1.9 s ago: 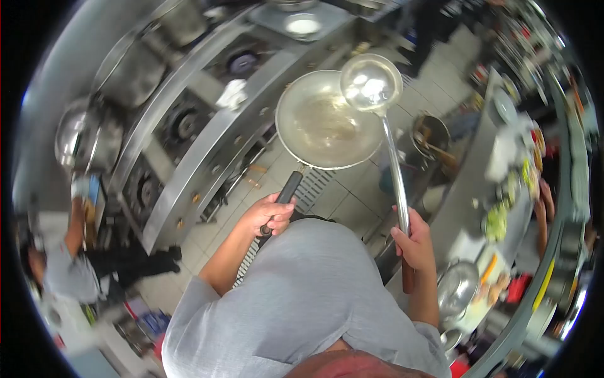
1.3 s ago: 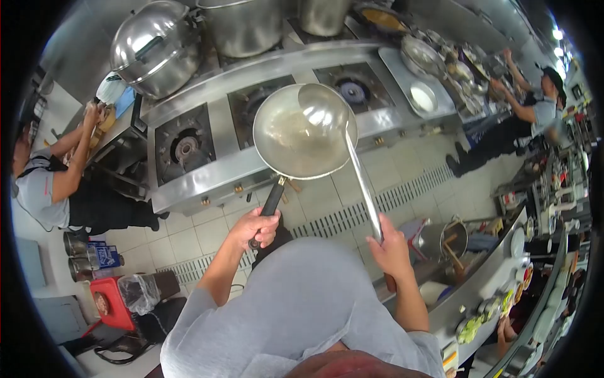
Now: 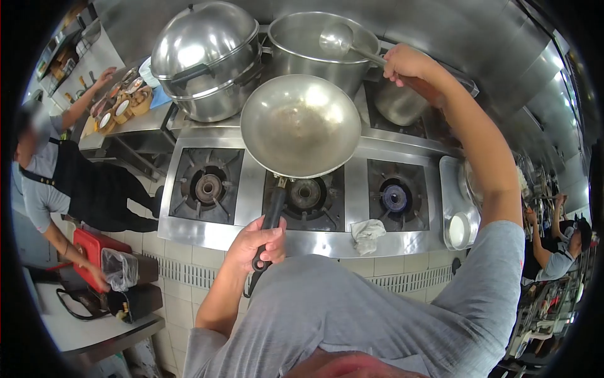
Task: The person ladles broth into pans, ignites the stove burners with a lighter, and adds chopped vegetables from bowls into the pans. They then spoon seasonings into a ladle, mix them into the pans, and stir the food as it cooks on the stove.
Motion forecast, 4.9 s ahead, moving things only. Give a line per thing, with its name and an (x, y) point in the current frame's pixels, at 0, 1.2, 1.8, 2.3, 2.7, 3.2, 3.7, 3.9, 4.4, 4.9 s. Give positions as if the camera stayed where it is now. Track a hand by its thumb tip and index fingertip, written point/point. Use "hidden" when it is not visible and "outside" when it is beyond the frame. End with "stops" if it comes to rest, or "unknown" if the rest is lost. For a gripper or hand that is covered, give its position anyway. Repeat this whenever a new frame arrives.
worn metal frying pan with black handle: (300, 128) (302, 124) (291, 124) (291, 125) (293, 121) (288, 121) (293, 123) (298, 125) (292, 133) (287, 133)
long steel ladle with wooden handle: (377, 60) (387, 55) (389, 108) (378, 130) (385, 56) (364, 59) (388, 51) (402, 59) (399, 126) (390, 111)
left hand: (279, 229)/(279, 230) (279, 207)/(283, 210) (262, 205)/(266, 207) (262, 206)/(266, 207) (263, 209)/(269, 209) (266, 213)/(268, 214) (268, 209)/(271, 210) (267, 208)/(276, 208) (263, 211)/(271, 213) (258, 215)/(261, 215)
right hand: (385, 71)/(389, 72) (408, 52)/(412, 64) (437, 131)/(412, 112) (423, 188)/(408, 145) (403, 78)/(391, 56) (373, 52)/(378, 56) (406, 46)/(411, 55) (428, 54)/(430, 67) (442, 149)/(417, 126) (433, 162)/(416, 114)

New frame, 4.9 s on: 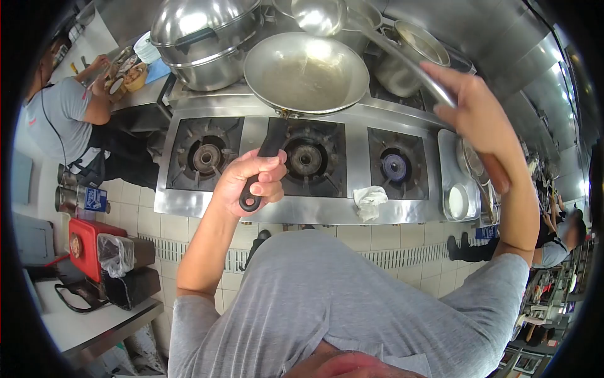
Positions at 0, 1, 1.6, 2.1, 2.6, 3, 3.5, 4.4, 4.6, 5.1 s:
worn metal frying pan with black handle: (306, 75) (297, 65) (306, 68) (306, 73) (304, 68) (302, 64) (299, 64) (304, 75) (304, 77) (306, 72)
long steel ladle with wooden handle: (404, 60) (372, 18) (412, 27) (406, 83) (407, 49) (375, 22) (376, 18) (410, 72) (411, 93) (393, 23)
right hand: (446, 108)/(428, 65) (386, 12)/(391, 16) (440, 28)/(428, 26) (443, 110)/(420, 89) (436, 83)/(418, 48) (384, 31)/(382, 30) (386, 11)/(387, 17) (451, 95)/(430, 77) (443, 134)/(424, 102) (407, 38)/(404, 32)

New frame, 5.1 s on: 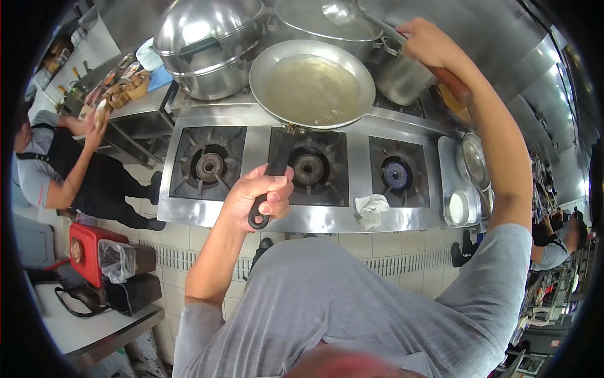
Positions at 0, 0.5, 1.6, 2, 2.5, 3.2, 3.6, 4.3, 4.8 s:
worn metal frying pan with black handle: (311, 86) (308, 86) (315, 85) (317, 92) (319, 92) (316, 92) (315, 91) (321, 108) (315, 146)
long steel ladle with wooden handle: (394, 35) (367, 34) (429, 68) (423, 111) (430, 77) (374, 39) (379, 33) (425, 109) (380, 190)
left hand: (282, 178)/(284, 177) (281, 176)/(283, 173) (283, 174)/(289, 174) (281, 182)/(290, 180) (285, 184)/(288, 182) (285, 183)/(288, 178) (279, 177)/(286, 175) (266, 193)/(271, 190) (281, 223)/(285, 222)
right hand: (408, 49)/(405, 43) (371, 27)/(376, 32) (464, 78)/(445, 70) (457, 141)/(438, 114) (455, 124)/(442, 87) (376, 40)/(380, 43) (388, 31)/(391, 35) (453, 124)/(440, 114) (397, 227)/(394, 204)

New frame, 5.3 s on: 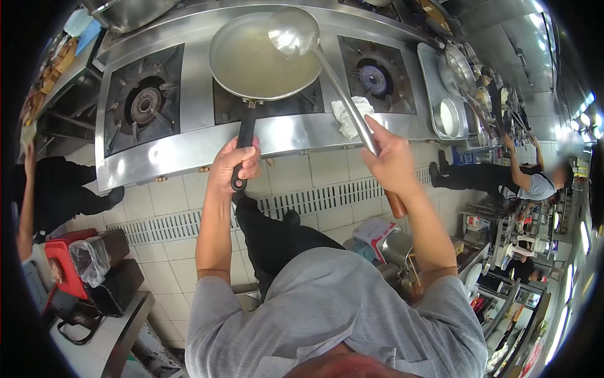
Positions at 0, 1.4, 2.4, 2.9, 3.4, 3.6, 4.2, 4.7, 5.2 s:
long steel ladle with wooden handle: (345, 99) (375, 246) (301, 236) (302, 228) (334, 251) (372, 265) (511, 159) outside outside
shiny metal frying pan with black handle: hidden hidden (204, 133) (235, 143) (291, 179) (344, 216) (443, 27) outside outside
left hand: (253, 148)/(255, 145) (256, 208)/(252, 215) (217, 153)/(211, 155) (240, 147)/(235, 150) (257, 211)/(251, 209) (286, 247)/(279, 244) (343, 172)/(336, 170) (297, 64)/(297, 62) (312, 31)/(307, 32)
right hand: (367, 151)/(369, 119) (356, 263)/(360, 258) (285, 250)/(287, 248) (286, 243)/(288, 241) (316, 264)/(317, 261) (349, 277)/(351, 274) (484, 219)/(489, 197) outside outside

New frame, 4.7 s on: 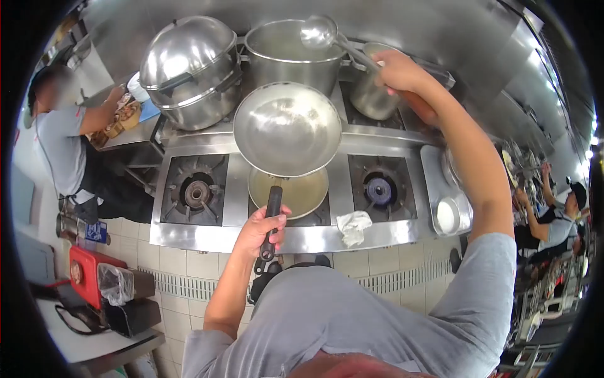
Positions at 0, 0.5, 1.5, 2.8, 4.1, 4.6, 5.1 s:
long steel ladle with wooden handle: (366, 60) (340, 54) (373, 45) (364, 53) (368, 43) (391, 78) (390, 99)
shiny metal frying pan with black handle: (287, 131) (290, 115) (306, 110) (292, 107) stops
left hand: (284, 217)/(286, 213) (290, 199)/(291, 195) (297, 183)/(302, 180) (284, 179)/(289, 177) stops
right hand: (380, 80)/(379, 76) (348, 59)/(354, 62) (392, 43)/(398, 52) (391, 71)/(376, 56) (388, 39)/(389, 49) (427, 89)/(406, 74) (426, 129)/(405, 96)

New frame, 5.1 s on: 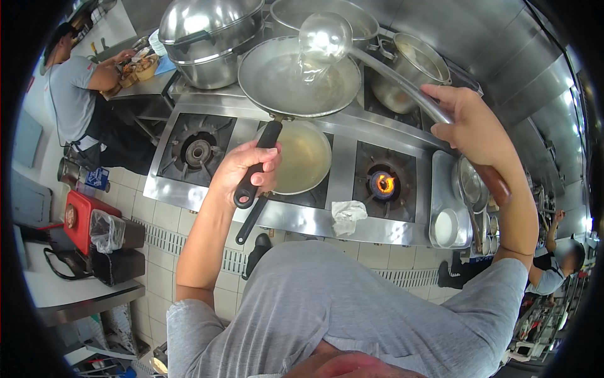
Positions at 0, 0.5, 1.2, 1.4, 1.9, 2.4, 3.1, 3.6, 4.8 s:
long steel ladle with wooden handle: (408, 87) (374, 28) (364, 24) (374, 22) (415, 65) (425, 202) (414, 228) (408, 229) hidden
shiny metal frying pan with black handle: (298, 78) (286, 57) (269, 60) (265, 62) (263, 87) (400, 201) (424, 219) (432, 213) (429, 276)
left hand: (271, 150)/(277, 149) (270, 151)/(274, 149) (261, 152)/(267, 151) (259, 149)/(266, 148) (260, 149)/(266, 148) (328, 214)/(331, 209) (375, 239)/(376, 236) (379, 230)/(379, 227) (380, 336)/(376, 341)
right hand: (441, 129)/(425, 87) (390, 36)/(389, 34) (371, 18)/(375, 22) (386, 15)/(384, 19) (447, 78)/(427, 65) (430, 228)/(426, 205) (410, 251)/(419, 232) (402, 245)/(406, 232) unknown

